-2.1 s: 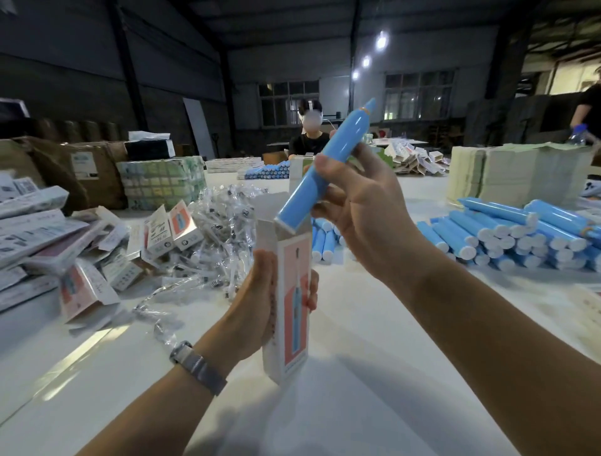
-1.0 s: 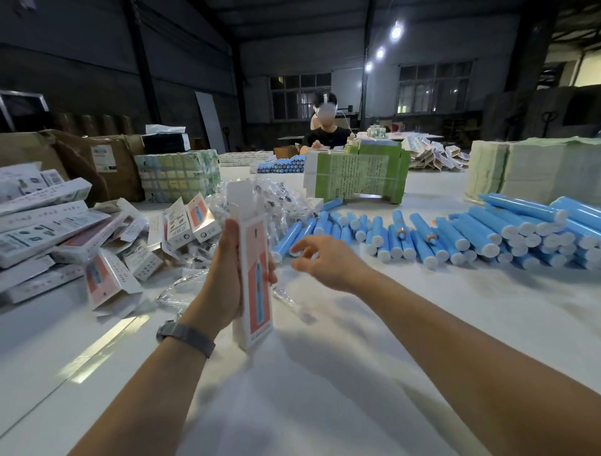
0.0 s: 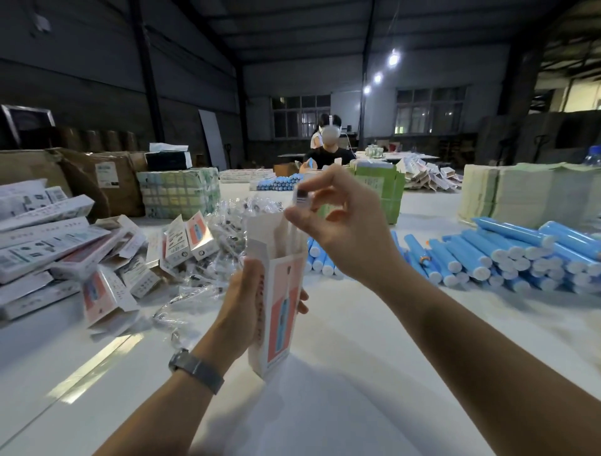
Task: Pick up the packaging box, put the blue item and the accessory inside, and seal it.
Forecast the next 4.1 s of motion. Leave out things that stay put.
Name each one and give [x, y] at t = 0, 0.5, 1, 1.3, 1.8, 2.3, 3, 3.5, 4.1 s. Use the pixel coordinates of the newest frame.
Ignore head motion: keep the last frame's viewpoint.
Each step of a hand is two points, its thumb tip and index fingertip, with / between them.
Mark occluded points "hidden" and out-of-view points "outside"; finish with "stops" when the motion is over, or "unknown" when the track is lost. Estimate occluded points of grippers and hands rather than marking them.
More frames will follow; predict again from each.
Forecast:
white and pink toothbrush box: [277, 303] [278, 306] [275, 300] [278, 300] [279, 303] [285, 303] [287, 305] stops
brush head in clear wrapper: [298, 224] [282, 230] hidden hidden hidden hidden hidden hidden hidden
left hand: [260, 257]/[296, 262] [269, 259]/[303, 267] [255, 250]/[298, 248] [254, 243]/[252, 236] [262, 252]/[268, 239] [262, 255]/[273, 246] [266, 255]/[273, 242] [266, 255]/[274, 239] [272, 254]/[282, 238]
right hand: [283, 204]/[302, 188] [271, 223]/[285, 208] [279, 242]/[272, 237] [295, 253]/[286, 214] [282, 252]/[289, 208] [282, 252]/[287, 242] [276, 244]/[279, 226] [279, 249]/[278, 242] [283, 244]/[282, 239]

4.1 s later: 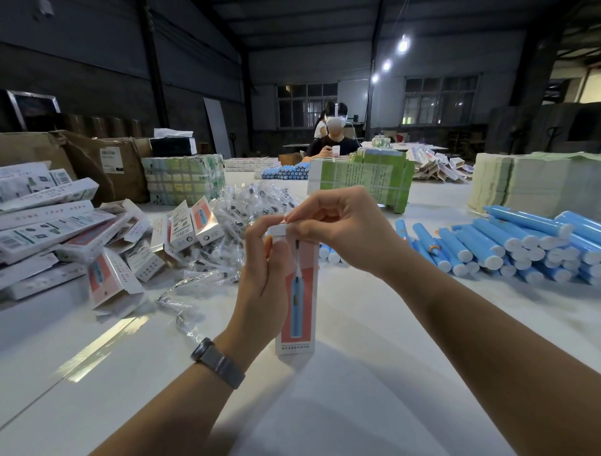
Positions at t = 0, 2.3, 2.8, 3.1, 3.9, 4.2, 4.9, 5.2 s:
white and pink toothbrush box: [297, 290] outside stops
white and pink toothbrush box: [114, 281] [114, 281] [114, 281] [114, 281] [95, 268] [120, 247] [311, 256] [313, 275]
right hand: [290, 227]/[289, 221] outside outside [345, 254]/[342, 256] [281, 279]/[274, 286] [277, 279]/[270, 278] [288, 280]/[301, 227] [287, 285]/[301, 256]

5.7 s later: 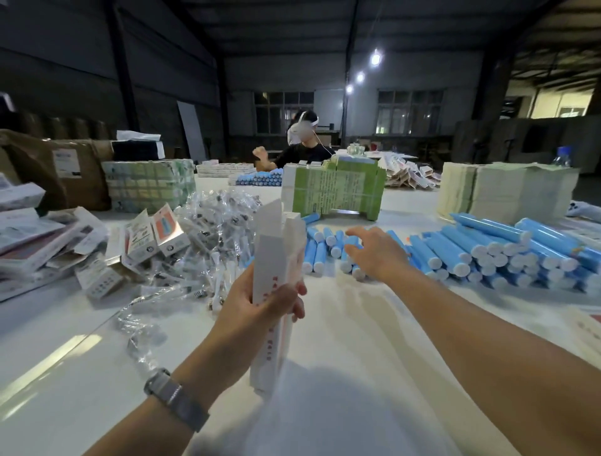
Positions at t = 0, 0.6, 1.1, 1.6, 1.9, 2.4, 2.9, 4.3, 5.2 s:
white and pink toothbrush box: [276, 301] [260, 309] [255, 326] [256, 330] [242, 336] [160, 317] [146, 320] [214, 358] [242, 326]
blue electric toothbrush handle: [348, 252] [335, 230] [326, 159] [282, 204] [265, 238] hidden hidden hidden hidden
brush head in clear wrapper: hidden hidden hidden hidden hidden hidden [238, 291] [266, 224] hidden
left hand: [295, 295]/[299, 272] [293, 303]/[289, 266] [261, 275]/[301, 281] [262, 271]/[294, 274] [257, 266]/[295, 268] [161, 254]/[218, 275] [167, 252]/[221, 275] [255, 290]/[278, 296] [232, 248]/[253, 233]
right hand: [349, 244]/[347, 235] [330, 242]/[346, 225] [314, 160]/[307, 161] [258, 236]/[274, 159] [263, 225]/[264, 194] [229, 297]/[217, 279] [247, 284]/[231, 273] [231, 224]/[264, 198] [260, 252]/[249, 239]

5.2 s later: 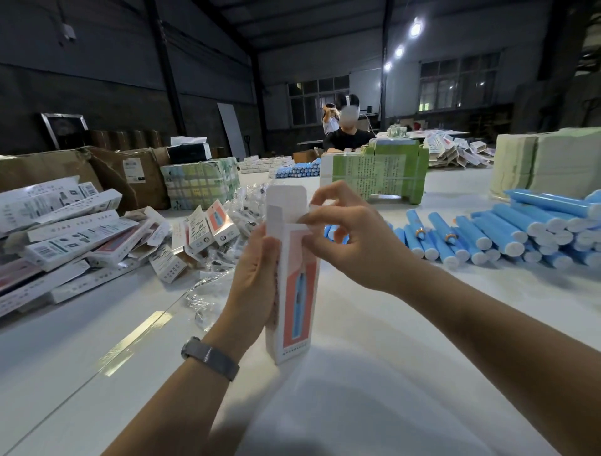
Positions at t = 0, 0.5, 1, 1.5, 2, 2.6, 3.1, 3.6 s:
white and pink toothbrush box: [292, 287] [291, 286] [301, 289] [300, 291] [306, 293] stops
left hand: [278, 231]/[295, 218] [285, 239]/[276, 211] [290, 243]/[290, 225] [292, 243]/[293, 222] [301, 248]/[289, 216] [307, 250]/[294, 210] [301, 247]/[292, 220] [297, 250]/[286, 235]
right hand: [302, 235]/[293, 224] [300, 236]/[296, 194] [303, 232]/[309, 213] [298, 222]/[297, 203] [301, 229]/[299, 222] [299, 223]/[311, 209] [304, 219]/[305, 227] [293, 232]/[295, 227]

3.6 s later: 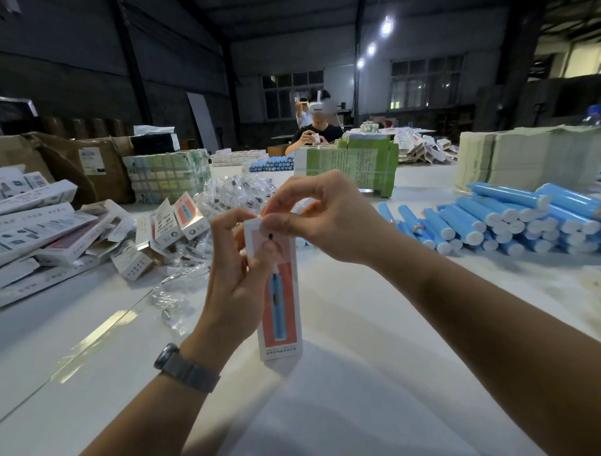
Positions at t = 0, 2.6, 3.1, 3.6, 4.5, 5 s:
white and pink toothbrush box: [277, 288] hidden hidden hidden [557, 303] [557, 303]
white and pink toothbrush box: [131, 260] [131, 260] [140, 254] [124, 211] [274, 238] [282, 254]
left hand: [268, 241]/[256, 224] [230, 254]/[239, 257] [162, 266]/[136, 254] [148, 218]/[121, 201] [276, 266]/[276, 234] [308, 272]/[280, 235]
right hand: [264, 221]/[266, 217] [219, 244]/[211, 239] [204, 265]/[197, 261] [219, 244]/[213, 243] [287, 233]/[272, 227] [296, 240]/[279, 246]

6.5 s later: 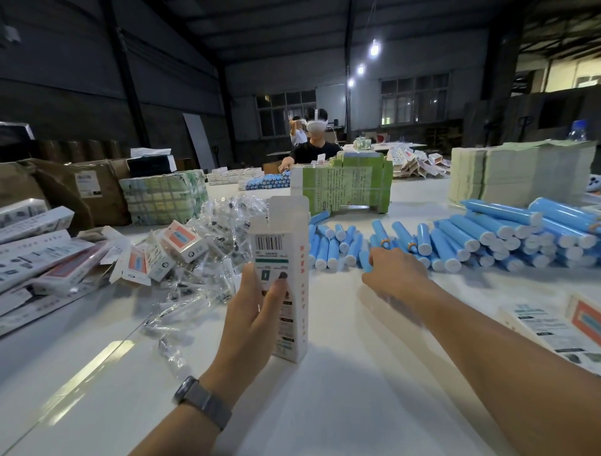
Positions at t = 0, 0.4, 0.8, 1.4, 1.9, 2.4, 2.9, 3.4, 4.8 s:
white and pink toothbrush box: [282, 287] [284, 295] [288, 293] [290, 298] [283, 295] [235, 288] [207, 283] [243, 279] [288, 289]
blue electric toothbrush handle: [366, 257] [366, 249] [338, 195] [314, 180] [290, 219] hidden hidden hidden hidden
brush head in clear wrapper: hidden hidden hidden hidden hidden hidden [249, 305] [287, 269] hidden
left hand: [288, 278]/[281, 270] [300, 300]/[277, 266] [307, 308]/[294, 273] [308, 312]/[296, 264] [301, 305]/[294, 260] [253, 292]/[251, 256] [230, 286]/[219, 258] [263, 298]/[260, 261] [303, 296]/[286, 271]
right hand: [373, 271]/[375, 263] [367, 263]/[377, 248] [329, 197]/[329, 183] [286, 206]/[309, 147] [284, 211]/[292, 193] [286, 241]/[276, 232] [250, 308]/[239, 300] [291, 235]/[288, 245] [281, 244]/[283, 245]

